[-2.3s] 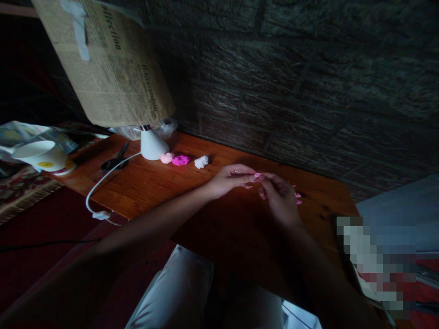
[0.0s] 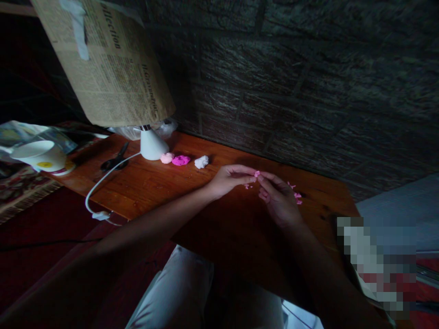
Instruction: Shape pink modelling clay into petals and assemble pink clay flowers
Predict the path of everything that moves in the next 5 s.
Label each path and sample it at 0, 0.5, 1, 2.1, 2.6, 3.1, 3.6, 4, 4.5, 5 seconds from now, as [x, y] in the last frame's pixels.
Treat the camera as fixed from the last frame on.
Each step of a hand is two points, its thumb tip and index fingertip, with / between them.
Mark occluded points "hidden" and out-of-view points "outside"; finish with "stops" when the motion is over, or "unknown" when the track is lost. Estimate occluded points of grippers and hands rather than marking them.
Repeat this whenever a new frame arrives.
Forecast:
right hand: [257, 178]/[257, 174] [257, 177]/[256, 173] [265, 175]/[266, 172] [261, 177]/[262, 174] [263, 179]/[263, 175] [255, 178]/[256, 175] [256, 177]/[255, 178] [257, 179]/[257, 176] [256, 180]/[261, 174] [259, 179]/[263, 174]

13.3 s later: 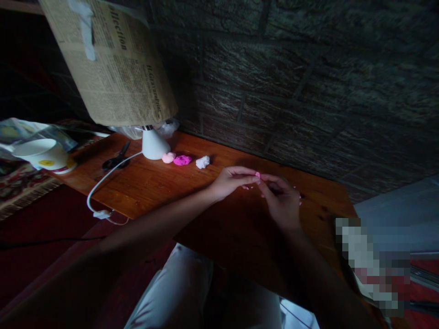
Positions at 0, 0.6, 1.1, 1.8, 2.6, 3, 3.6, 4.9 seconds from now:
small pink clay flower: [258, 175] [258, 174] [258, 178] [257, 174] [257, 176] [257, 177] [248, 187] hidden
left hand: [259, 181]/[258, 176] [260, 182]/[259, 176] [259, 183]/[258, 178] [259, 181]/[258, 176] [256, 179]/[257, 170] [249, 171]/[251, 166] [244, 184]/[248, 183] [254, 184]/[258, 185]
right hand: [257, 181]/[258, 177] [257, 181]/[257, 177] [259, 179]/[256, 178] [257, 180]/[256, 176] [257, 180]/[257, 178] [256, 181]/[254, 178] [251, 189]/[249, 187] [254, 183]/[254, 177]

